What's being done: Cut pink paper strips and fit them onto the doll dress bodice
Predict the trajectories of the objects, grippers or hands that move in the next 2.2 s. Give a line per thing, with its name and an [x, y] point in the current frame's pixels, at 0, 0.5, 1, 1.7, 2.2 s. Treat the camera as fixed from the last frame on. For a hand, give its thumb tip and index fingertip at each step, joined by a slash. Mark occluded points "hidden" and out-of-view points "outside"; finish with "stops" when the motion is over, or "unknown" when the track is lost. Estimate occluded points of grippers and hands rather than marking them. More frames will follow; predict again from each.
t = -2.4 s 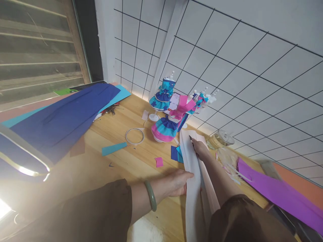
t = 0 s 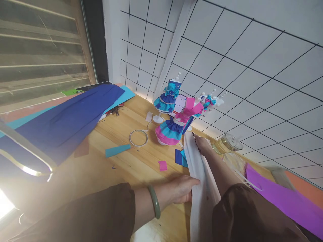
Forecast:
pale pink paper: [201, 188] [204, 193] [210, 208] [216, 220] [223, 225]
scissors with yellow-green handles: [194, 137] [213, 161] [246, 204] [256, 218] outside
left hand: [202, 185]/[207, 184] [201, 185]/[211, 187] [205, 186]/[215, 194] [204, 181]/[215, 191] [227, 228]/[227, 230]

